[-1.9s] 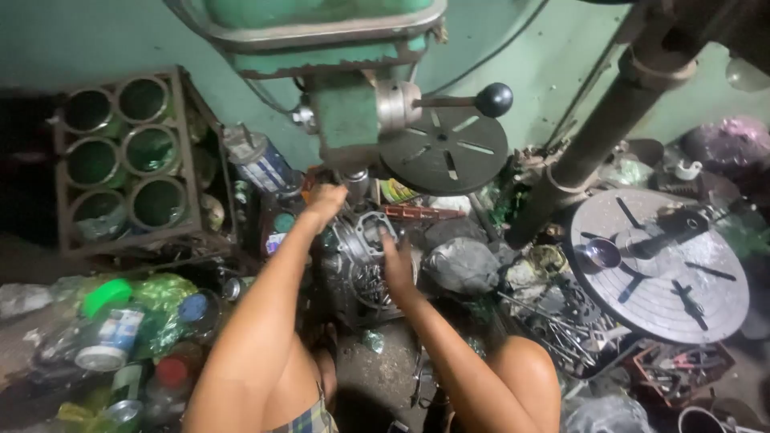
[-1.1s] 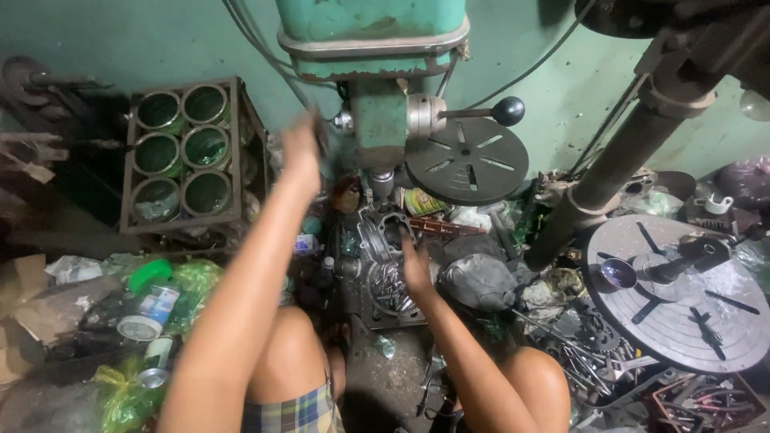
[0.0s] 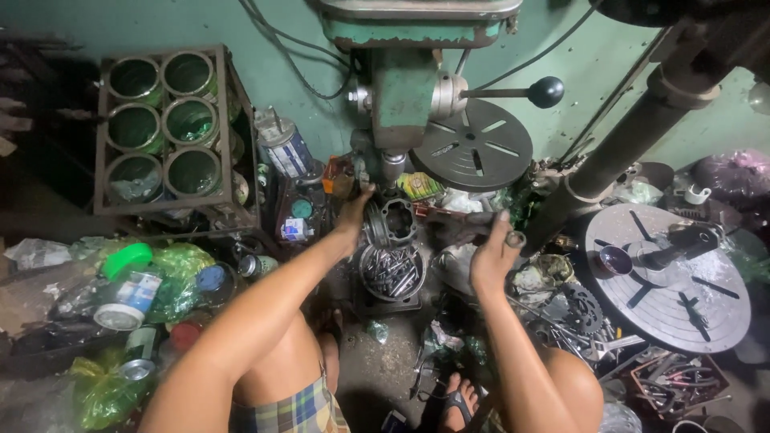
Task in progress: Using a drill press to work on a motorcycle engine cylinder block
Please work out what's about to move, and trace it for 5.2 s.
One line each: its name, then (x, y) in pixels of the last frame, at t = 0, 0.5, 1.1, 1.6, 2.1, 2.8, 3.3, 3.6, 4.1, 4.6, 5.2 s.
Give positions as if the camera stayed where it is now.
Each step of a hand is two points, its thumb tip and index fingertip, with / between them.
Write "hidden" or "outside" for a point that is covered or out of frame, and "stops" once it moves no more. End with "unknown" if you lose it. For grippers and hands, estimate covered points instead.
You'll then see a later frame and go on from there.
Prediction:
finned metal engine cylinder block: (390, 223) (389, 219) (395, 218) (389, 217) (400, 220) (386, 256) (389, 258) (396, 245) (401, 228) (402, 221) (403, 221)
metal socket wrench: (472, 224) (442, 246) (382, 241) (416, 244) (365, 239) (431, 235) (404, 307) (403, 295) (405, 312) (417, 309) (437, 322)
left hand: (377, 182)/(366, 203) (380, 181)/(376, 206) (376, 190)/(375, 208) (377, 184)/(376, 202) (379, 207)/(363, 192) (399, 227)/(392, 232) (372, 206)/(369, 238) (385, 208)/(378, 224) (397, 177)/(390, 209) (397, 176)/(393, 207) (396, 172)/(394, 201)
right hand: (503, 207)/(476, 213) (440, 245)/(437, 245) (351, 254)/(351, 241) (410, 244)/(403, 247) (343, 237)/(352, 226) (418, 226)/(428, 230) (407, 240)/(397, 265) (408, 252)/(398, 269) (380, 237)/(380, 258) (393, 234)/(393, 260) (384, 252)/(395, 267)

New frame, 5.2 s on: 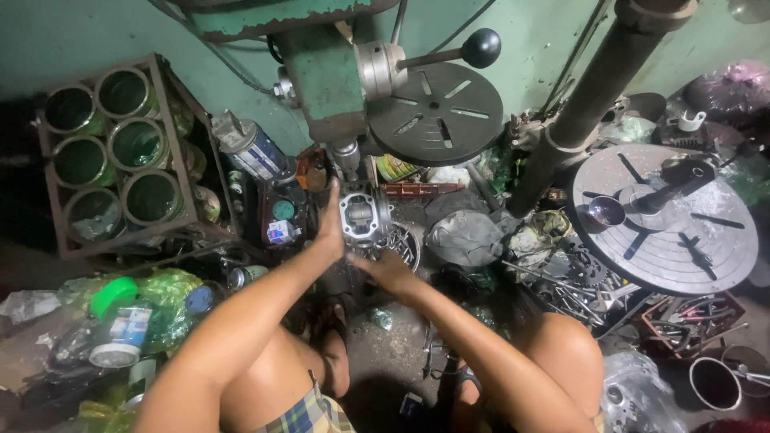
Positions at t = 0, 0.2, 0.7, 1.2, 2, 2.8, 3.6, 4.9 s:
metal socket wrench: (421, 313) (417, 295) (441, 248) (416, 234) (328, 265) (377, 237) (397, 166) hidden
left hand: (342, 167)/(354, 195) (342, 172)/(356, 198) (339, 173)/(352, 198) (337, 174)/(353, 198) (338, 171)/(353, 196) (337, 176)/(349, 199) (339, 173)/(352, 202) (335, 176)/(333, 189)
right hand: (351, 252)/(371, 262) (346, 254)/(361, 271) (419, 187)/(428, 202) (427, 169)/(424, 189) (315, 282)/(308, 249) (347, 223)/(360, 215) (420, 150)/(418, 140) (373, 210)/(401, 203)

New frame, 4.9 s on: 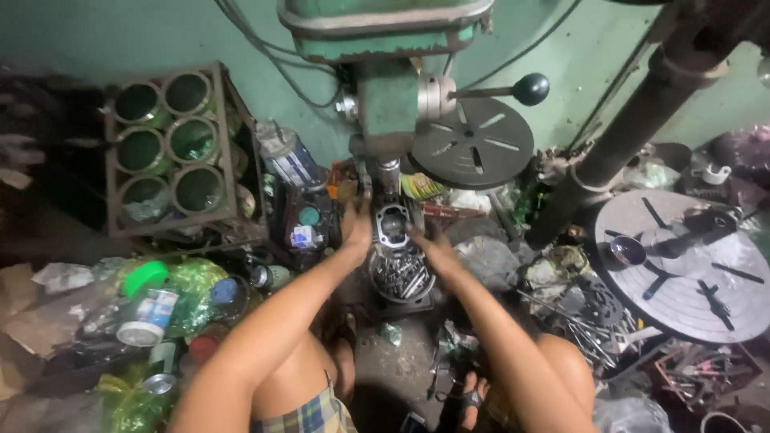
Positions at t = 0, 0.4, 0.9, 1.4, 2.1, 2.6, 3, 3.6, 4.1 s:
left hand: (372, 188)/(366, 200) (324, 35)/(283, 13) (377, 190)/(364, 196) (392, 188)/(385, 191) (395, 175)/(386, 178) (395, 172)/(387, 181) (397, 171)/(393, 179) (396, 178)/(391, 180) (393, 179)/(390, 184)
right hand: (405, 223)/(428, 221) (403, 227)/(420, 227) (404, 216)/(425, 225) (396, 198)/(418, 204) (396, 200)/(414, 205) (399, 202)/(416, 208) (396, 201)/(408, 207) (397, 198)/(416, 205) (402, 202)/(419, 207)

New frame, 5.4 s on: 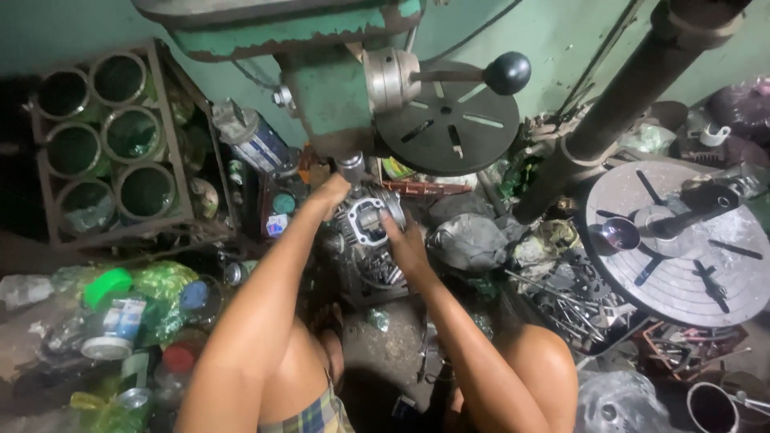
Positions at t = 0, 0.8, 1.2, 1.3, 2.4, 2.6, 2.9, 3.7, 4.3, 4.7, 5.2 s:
left hand: (362, 180)/(364, 179) (365, 164)/(361, 164) (379, 169)/(373, 167) (378, 170)/(373, 168) (378, 172)/(368, 166) (368, 168)/(366, 168) (371, 164)/(364, 168) (365, 177)/(359, 180) (373, 163)/(367, 168) stops

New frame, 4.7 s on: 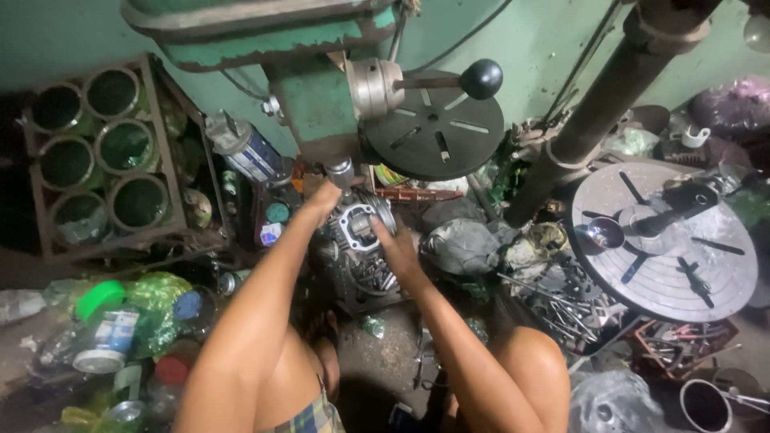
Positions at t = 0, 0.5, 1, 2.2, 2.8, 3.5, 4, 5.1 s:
left hand: (358, 175)/(358, 177) (360, 172)/(359, 174) (357, 172)/(356, 176) (350, 186)/(340, 195) (364, 182)/(352, 183) (354, 180)/(353, 172) (352, 179)/(345, 180) (514, 250)/(516, 229)
right hand: (360, 211)/(386, 214) (360, 210)/(382, 212) (348, 212)/(378, 211) (366, 213)/(392, 214) (366, 215)/(392, 218) (350, 213)/(380, 212) (351, 215)/(375, 216) (387, 224)/(406, 222)

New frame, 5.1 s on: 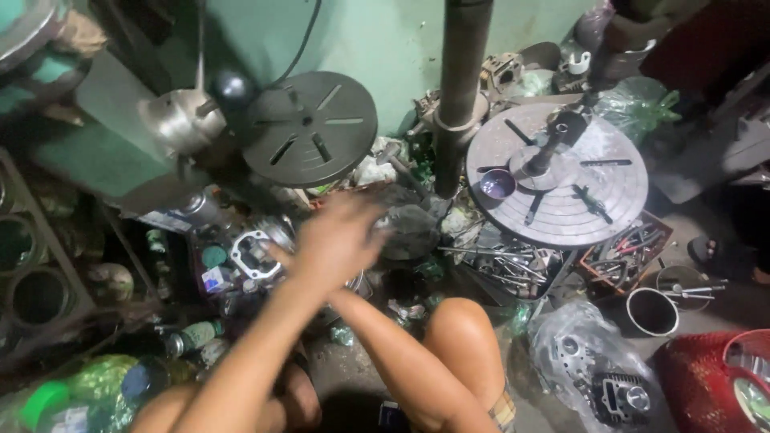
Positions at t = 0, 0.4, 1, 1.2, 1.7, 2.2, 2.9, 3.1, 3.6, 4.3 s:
left hand: (385, 233)/(383, 212) (502, 204)/(500, 181) (500, 199)/(497, 188) (500, 201)/(496, 172) (195, 256)/(188, 271) (215, 254)/(247, 264) (230, 188)/(235, 195) (235, 187)/(240, 195) (237, 188)/(236, 195) (245, 188)/(239, 193)
right hand: (267, 245)/(302, 233) (265, 235)/(302, 232) (267, 235)/(302, 235) (265, 237)/(286, 238) (226, 242)/(274, 232) (218, 250)/(268, 237) (232, 240)/(275, 229) (214, 238)/(261, 232) (232, 239)/(275, 230) (229, 238)/(277, 228)

